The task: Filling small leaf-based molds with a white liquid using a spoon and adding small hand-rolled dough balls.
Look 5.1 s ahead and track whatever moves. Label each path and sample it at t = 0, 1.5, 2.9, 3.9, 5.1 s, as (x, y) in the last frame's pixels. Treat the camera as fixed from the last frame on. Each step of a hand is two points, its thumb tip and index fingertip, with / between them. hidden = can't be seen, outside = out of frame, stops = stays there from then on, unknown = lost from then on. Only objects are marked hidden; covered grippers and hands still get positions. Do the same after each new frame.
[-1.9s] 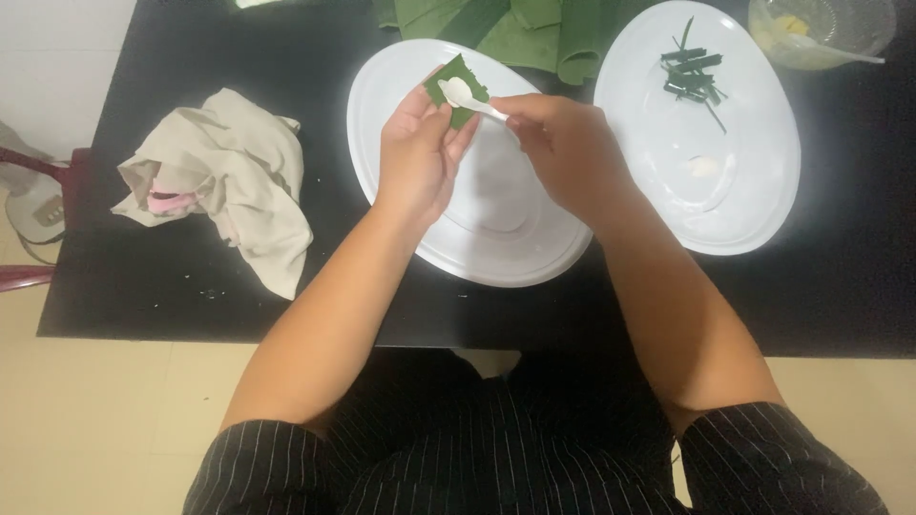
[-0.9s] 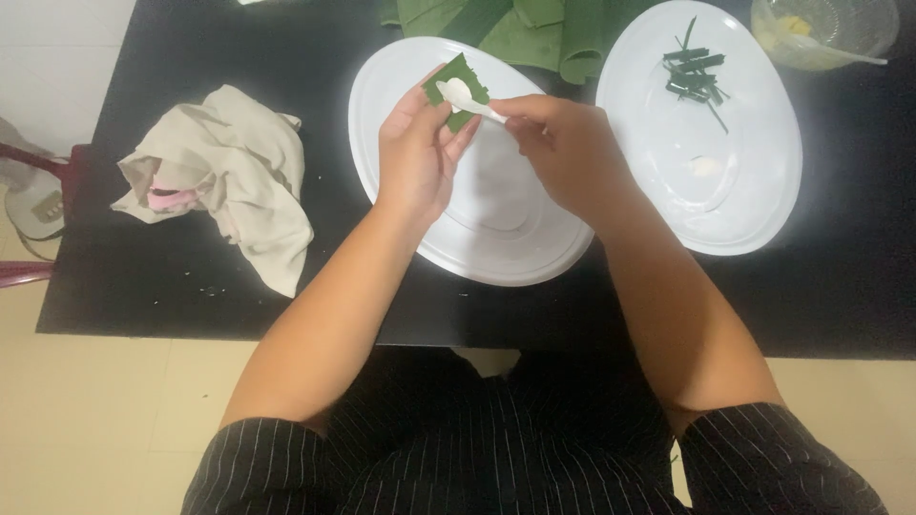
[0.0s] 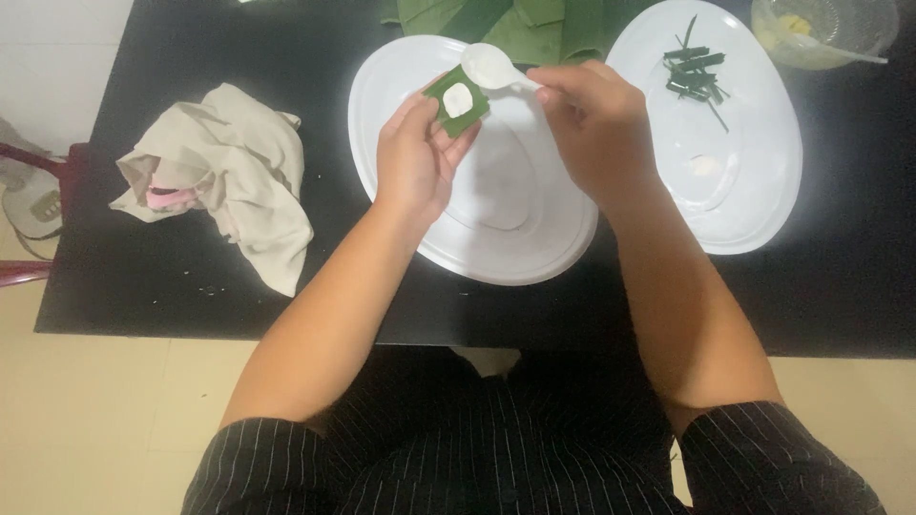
small square of banana leaf: (457, 100) (454, 102) (439, 89) (448, 106) (486, 137)
white plastic spoon: (527, 83) (520, 101) (495, 115) (524, 93) (745, 172)
left hand: (436, 105)/(451, 80) (433, 103)/(448, 77) (417, 94)/(430, 63) (421, 100)/(442, 82) (452, 107)/(482, 112)
right hand: (549, 86)/(537, 76) (541, 103)/(528, 97) (515, 123)/(499, 110) (542, 96)/(534, 86) (757, 117)/(782, 138)

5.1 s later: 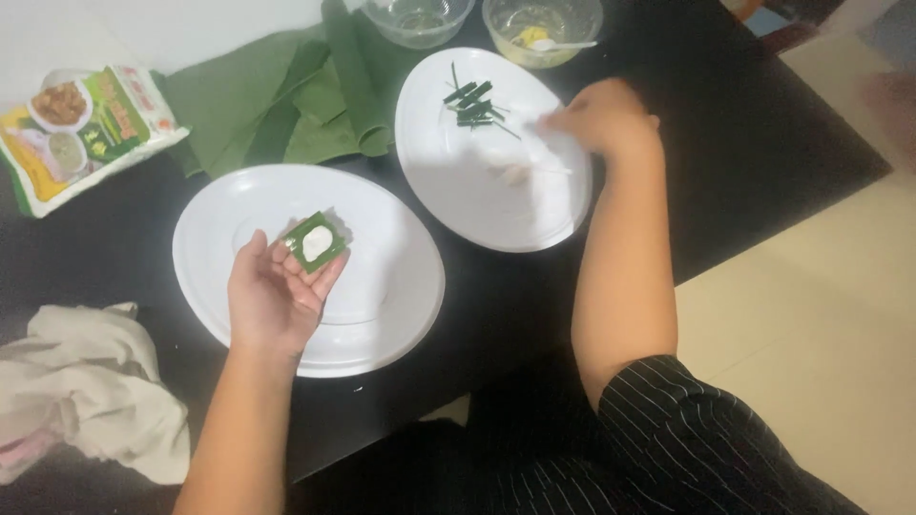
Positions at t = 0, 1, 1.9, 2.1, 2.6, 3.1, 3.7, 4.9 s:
white plastic spoon: (563, 44) (541, 2) (342, 206) (343, 211) (339, 219) stops
left hand: (265, 234)/(302, 221) (273, 236)/(291, 231) (291, 246)/(311, 236) (292, 246)/(316, 225) (292, 247)/(309, 240) (291, 247)/(299, 251) (291, 247)/(296, 254) (287, 248)/(307, 233)
right hand: (530, 123)/(563, 127) outside (385, 168)/(378, 180) (390, 172)/(381, 189) (388, 180)/(380, 204) (399, 186)/(388, 226) (392, 184)/(376, 219) (389, 185)/(382, 217)

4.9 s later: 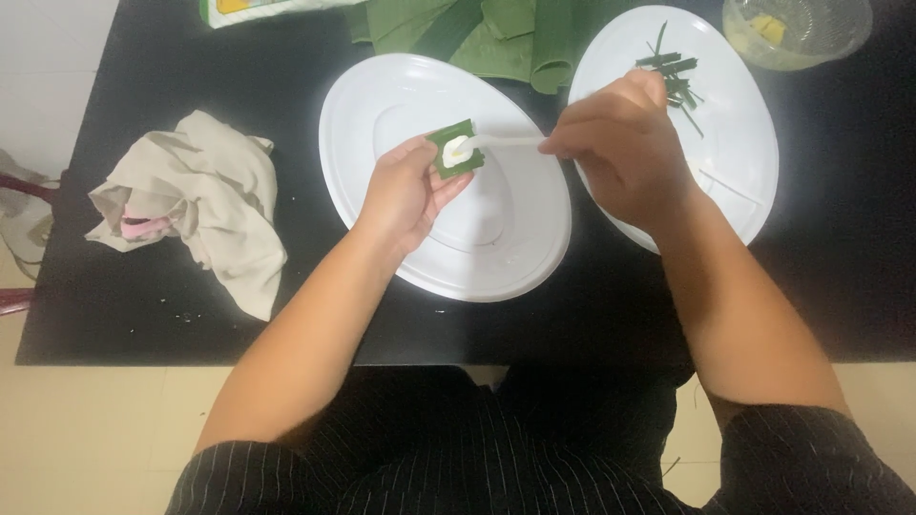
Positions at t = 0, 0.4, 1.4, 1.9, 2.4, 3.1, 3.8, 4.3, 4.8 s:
small square of banana leaf: (455, 149) (455, 149) (456, 151) (455, 148) (453, 149) (480, 164) (478, 169) stops
white plastic spoon: (514, 140) (514, 141) (514, 139) (568, 55) (817, 41) (813, 59) stops
left hand: (434, 148)/(457, 142) (433, 149)/(458, 134) (434, 147)/(459, 135) (432, 148)/(456, 132) (432, 149)/(451, 138) (455, 154)/(482, 141) (462, 167)/(476, 149) (464, 173)/(471, 145) (471, 180)/(474, 153)
right hand: (577, 125)/(551, 156) (585, 123)/(551, 154) (584, 124)/(549, 150) (664, 67)/(634, 81) (870, 57)/(858, 36) (514, 137)/(507, 112) (503, 152)/(495, 155) (495, 160)/(487, 164) (492, 171)/(491, 159)

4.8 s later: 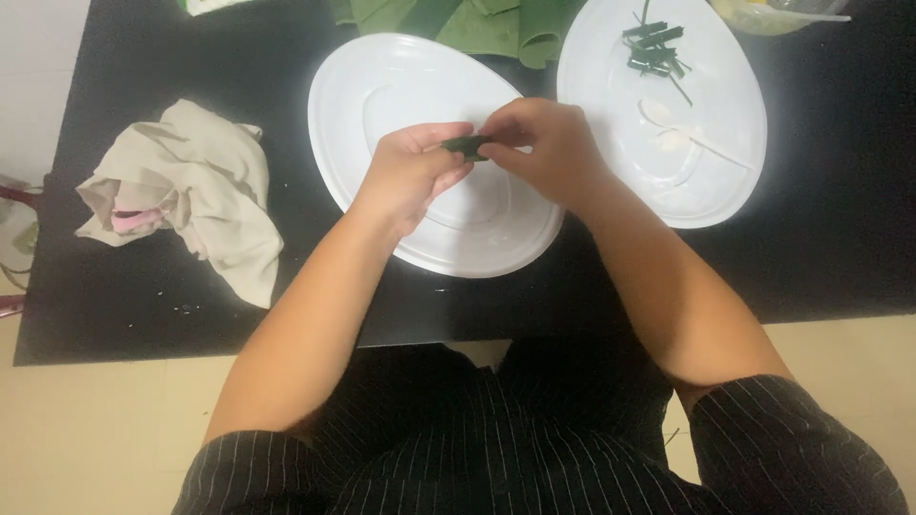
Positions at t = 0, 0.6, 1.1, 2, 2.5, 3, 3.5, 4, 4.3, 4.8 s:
small square of banana leaf: (467, 147) (470, 152) (469, 154) (468, 145) (471, 150) (476, 153) (468, 143) (476, 150) (450, 114) (418, 84)
left hand: (465, 157)/(466, 129) (471, 156)/(477, 135) (469, 153)/(476, 137) (465, 151)/(470, 127) (476, 151)/(480, 139) (477, 149)/(477, 139) (479, 154)/(472, 136) (481, 163)/(477, 158) (455, 128)/(462, 133) (420, 92)/(416, 81)
right hand: (486, 146)/(484, 134) (489, 148)/(483, 134) (488, 146)/(479, 132) (488, 145)/(480, 139) (487, 147)/(482, 131) (485, 150)/(480, 139) (484, 145)/(486, 131) (487, 147)/(486, 129) (493, 75)/(488, 70) outside

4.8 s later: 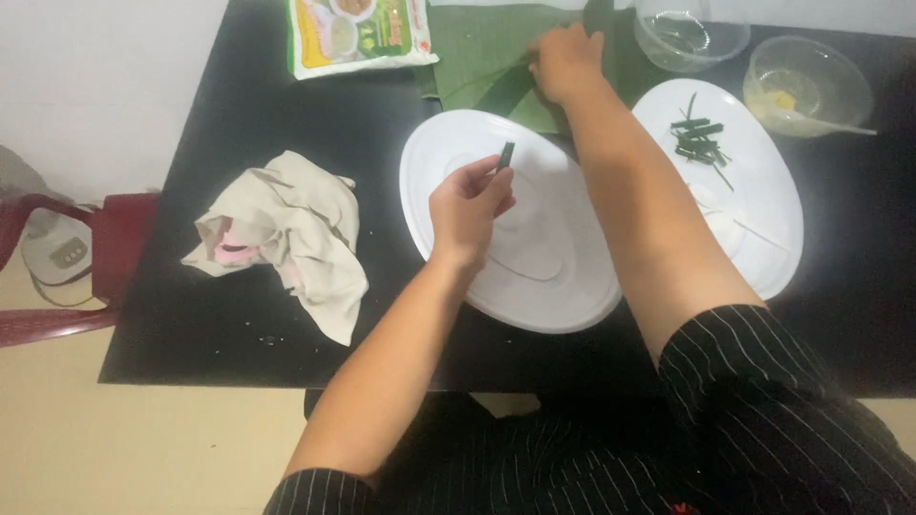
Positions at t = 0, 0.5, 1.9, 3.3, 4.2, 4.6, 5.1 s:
small square of banana leaf: (502, 163) (510, 163) (519, 174) (523, 188) (548, 203) (542, 196) (521, 216)
left hand: (506, 171)/(497, 159) (508, 172)/(502, 168) (512, 178)/(512, 167) (517, 195)/(512, 186) (541, 199)/(534, 223) (534, 211)/(518, 229) (509, 221)/(505, 195)
right hand: (534, 62)/(531, 60) (548, 70)/(531, 86) (539, 196)/(532, 213) (535, 196)/(542, 177) (551, 193)/(551, 181) (546, 196)/(549, 184) (527, 208)/(546, 158)

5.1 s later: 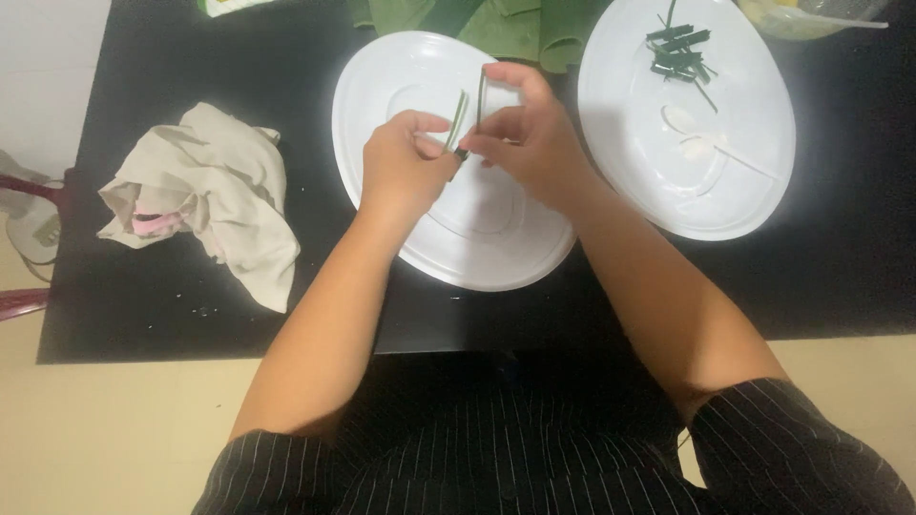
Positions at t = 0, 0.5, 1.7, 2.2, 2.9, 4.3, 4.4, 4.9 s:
small square of banana leaf: (461, 153) (464, 163) (471, 167) stops
thin banana leaf strip: (465, 137) (466, 134) (468, 142) (466, 148) (461, 146) (463, 155) stops
left hand: (448, 159)/(445, 131) (453, 166)/(465, 160) (464, 160)/(472, 160) (471, 152)/(480, 172) (468, 145)/(470, 167) (466, 144)/(472, 156) stops
right hand: (462, 143)/(484, 80) (466, 157)/(476, 118) (477, 146)/(473, 144) (472, 158)/(481, 155) (471, 163)/(468, 166) (476, 165)/(471, 159) (477, 163)/(471, 154) (473, 159)/(471, 150)

